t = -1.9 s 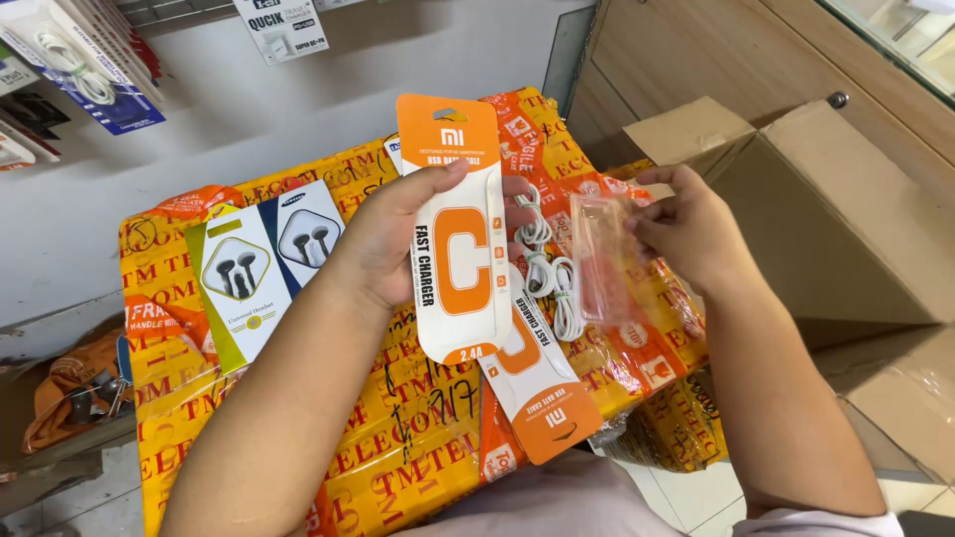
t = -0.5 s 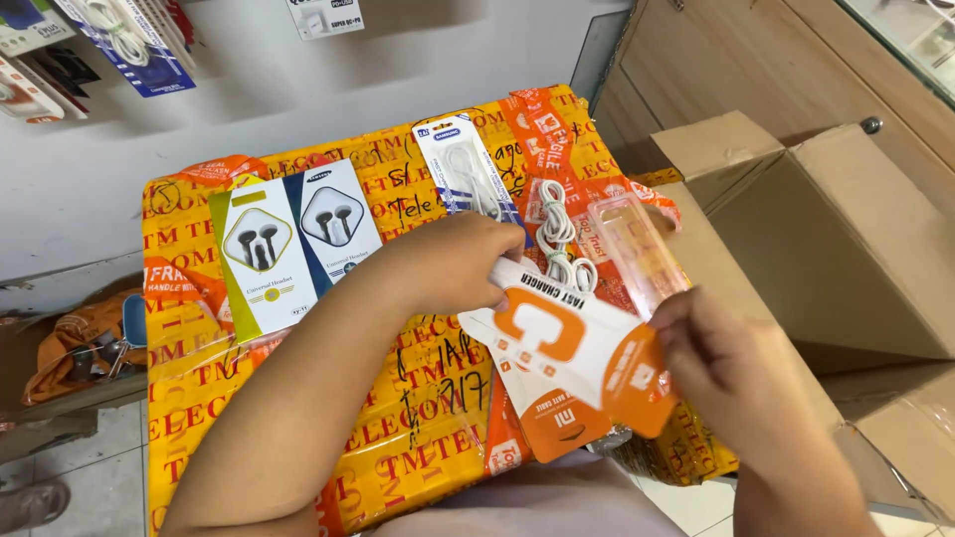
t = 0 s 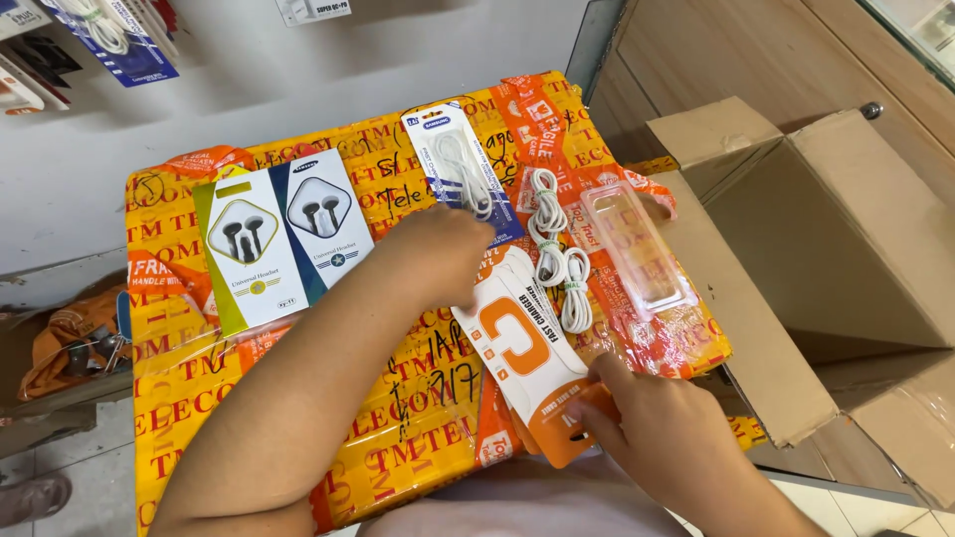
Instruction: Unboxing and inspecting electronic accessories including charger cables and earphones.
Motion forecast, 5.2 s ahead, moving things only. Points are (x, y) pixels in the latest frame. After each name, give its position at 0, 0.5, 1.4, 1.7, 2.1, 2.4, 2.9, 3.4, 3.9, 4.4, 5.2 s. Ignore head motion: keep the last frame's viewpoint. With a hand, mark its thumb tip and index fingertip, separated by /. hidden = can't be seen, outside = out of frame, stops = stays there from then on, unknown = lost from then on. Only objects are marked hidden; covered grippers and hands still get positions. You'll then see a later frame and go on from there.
orange and white Mi charger card: (528, 355) (534, 351) (515, 336) stops
blue and white Samsung cable package: (460, 173) (460, 173) (435, 172) (338, 57) (265, 53) (268, 58) (273, 35) (370, 62) (449, 154) (430, 171) (347, 108)
coiled white USB cable: (466, 176) (466, 176) (432, 161) (377, 74) (315, 105) (315, 116) (313, 57) outside (491, 70) (501, 78) (364, 87)
left hand: (463, 309)/(472, 257) (456, 299)/(463, 273) (414, 165)/(399, 134) (277, 48)/outside (248, 37)/outside (269, 64)/outside (268, 65)/outside (348, 90)/outside (461, 210)/(417, 15) (446, 205)/(432, 33) (338, 79)/(371, 77)
right hand: (580, 407)/(596, 369) (572, 457)/(589, 358) (458, 204)/(474, 179) (400, 157)/(439, 103) (388, 228)/(342, 43) (379, 243)/(316, 93) (377, 201)/(349, 74) (402, 148)/(427, 46) (525, 23)/outside (550, 18)/outside (415, 193)/(356, 206)

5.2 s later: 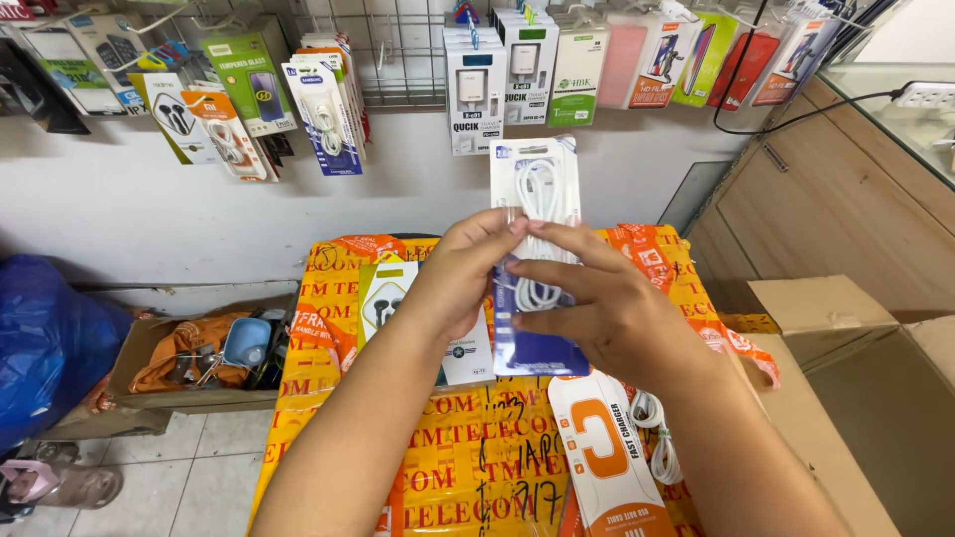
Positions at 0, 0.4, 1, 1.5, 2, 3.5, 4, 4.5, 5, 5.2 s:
blue and white Samsung cable package: (537, 254) (538, 223) (546, 272) (560, 306) (561, 314) (600, 294) (590, 303) (596, 290) stops
coiled white USB cable: (537, 231) (559, 219) (630, 206) (664, 270) (665, 297) (668, 285) stops
blue and white earphone box: (466, 351) (466, 351) (466, 351) (466, 351) (466, 351) (466, 351) (466, 351) (449, 336) (463, 305) (480, 366)
left hand: (519, 222)/(541, 222) (555, 251)/(552, 224) (547, 270)/(549, 263) (554, 307)/(554, 215) (556, 313)/(556, 225) (593, 292)/(561, 272) (536, 304)/(535, 264) (462, 380)/(435, 314) (481, 362)/(441, 280) (534, 437)/(518, 328)
right hand: (561, 322)/(516, 324) (569, 269)/(571, 232) (631, 244)/(633, 233) (671, 280)/(685, 269) (639, 269)/(662, 266) (582, 286)/(599, 246) (566, 259)/(575, 229) (457, 329)/(486, 312) (491, 286)/(496, 286) (519, 325)/(494, 322)

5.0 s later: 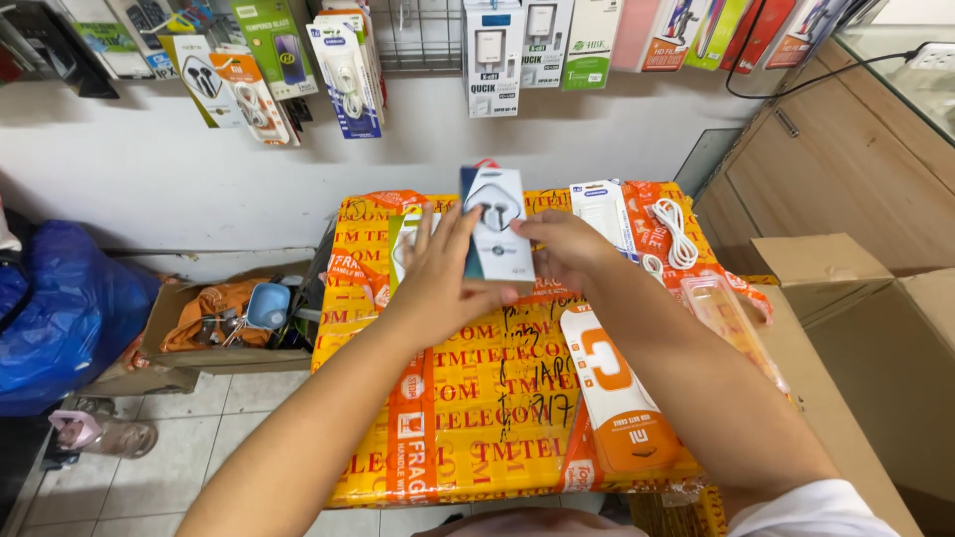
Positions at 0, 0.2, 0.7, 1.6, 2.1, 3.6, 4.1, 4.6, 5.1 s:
blue and white earphone box: (497, 224) (515, 255) (574, 284) (539, 293) (579, 301) (568, 296) (479, 307) (436, 338) (472, 232)
white tray with black earphones: hidden hidden hidden hidden hidden hidden (614, 289) (621, 279) (506, 379)
left hand: (506, 292)/(467, 218) (558, 345)/(547, 241) (601, 346)/(606, 248) (590, 346)/(606, 263) (572, 348)/(572, 241) (561, 354)/(583, 228) (481, 359)/(485, 269) (435, 394)/(437, 298) (487, 298)/(448, 175)
right hand: (512, 228)/(515, 230) (541, 258)/(517, 258) (630, 327)/(636, 253) (630, 344)/(622, 271) (687, 320)/(671, 267) (629, 310)/(608, 277) (677, 272)/(643, 268) (669, 269)/(660, 249) (541, 352)/(530, 322)

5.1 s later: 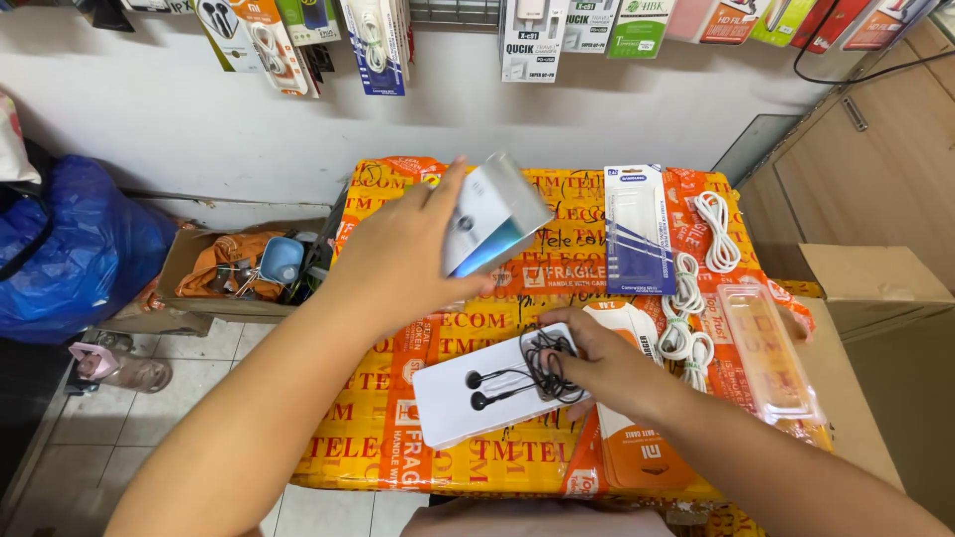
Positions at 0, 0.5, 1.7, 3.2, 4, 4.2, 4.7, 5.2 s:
blue and white earphone box: (477, 224) (547, 235) (539, 228) stops
yellow and white earphone box: (431, 241) (431, 241) (431, 241) (431, 241) (431, 241) (431, 241) (420, 252) (448, 303)
white tray with black earphones: (500, 385) (494, 406) stops
left hand: (488, 296)/(457, 156) (552, 283)/(589, 208) (534, 412)/(511, 380) (529, 408)/(534, 389) (480, 339)/(489, 332) (398, 258)/(403, 246) (399, 292)/(446, 233) (423, 344)/(506, 268)
right hand: (542, 357)/(535, 322) (594, 387)/(567, 335) (541, 381)/(557, 366) (564, 393)/(544, 383) (572, 393)/(564, 395) (576, 396)/(551, 378) (561, 404)/(539, 349) (509, 348)/(497, 307)

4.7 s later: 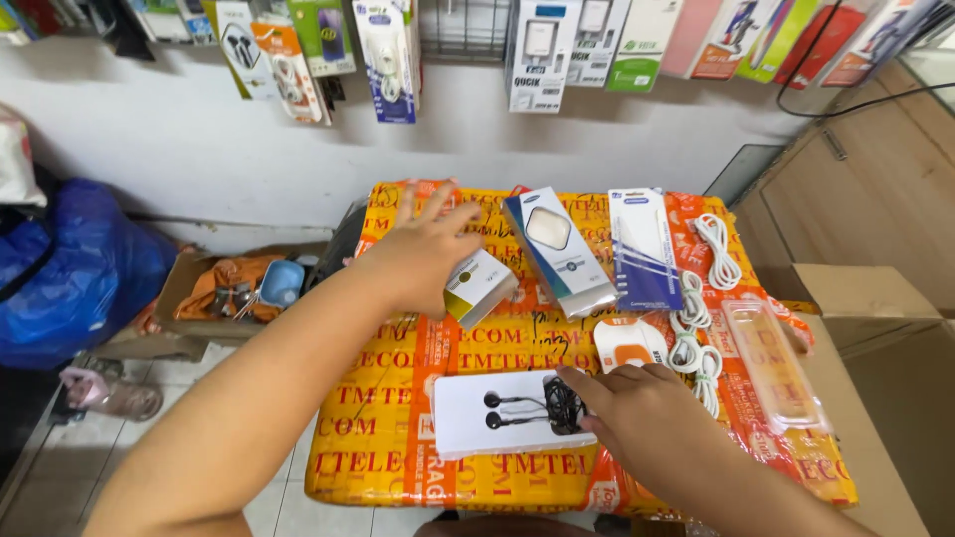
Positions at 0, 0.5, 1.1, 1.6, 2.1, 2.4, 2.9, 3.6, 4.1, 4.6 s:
yellow and white earphone box: (460, 272) (520, 313) (503, 337) (536, 367) (557, 368) (567, 374) (552, 371) (516, 372) (528, 330) (405, 310)
left hand: (425, 311)/(472, 255) (459, 362)/(544, 288) (545, 388)/(593, 303) (594, 433)/(625, 312) (608, 427)/(650, 347) (623, 436)/(658, 351) (592, 421)/(624, 333) (538, 442)/(600, 319) (528, 383)/(580, 275) (417, 366)/(455, 259)
right hand: (589, 423)/(566, 369) (548, 365)/(539, 325) (602, 377)/(630, 308) (641, 395)/(644, 329) (667, 413)/(664, 348) (663, 416)/(664, 346) (680, 400)/(678, 319) (628, 409)/(606, 411) (625, 350)/(613, 308) (673, 329)/(656, 316)

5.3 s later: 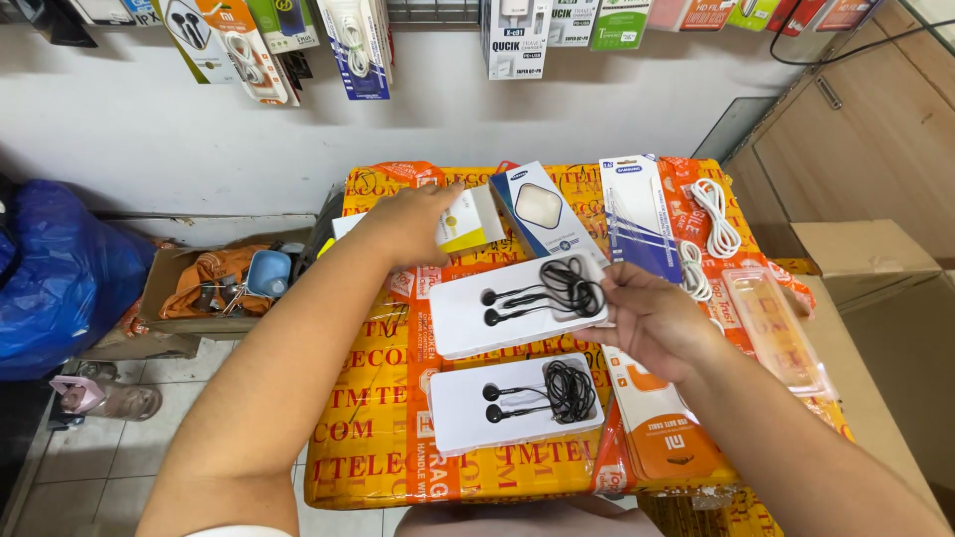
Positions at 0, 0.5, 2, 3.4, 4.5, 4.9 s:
blue and white earphone box: (546, 216) (546, 216) (546, 216) (592, 304) (556, 322) (552, 308)
white tray with black earphones: (515, 401) (515, 401) (515, 401) (910, 258) (649, 224) (687, 353)
white tray with black earphones: (519, 301) (459, 320) (451, 296) (454, 310) stops
left hand: (436, 266)/(453, 180) (472, 343)/(481, 290) (458, 324)/(470, 277) (519, 351)/(614, 252) (549, 333)/(580, 297) (550, 328)/(579, 280)
right hand: (607, 283)/(600, 280) (574, 307)/(559, 300) (627, 258)/(617, 246) (855, 432)/(749, 324) (796, 352)/(660, 277) (815, 400)/(679, 313)

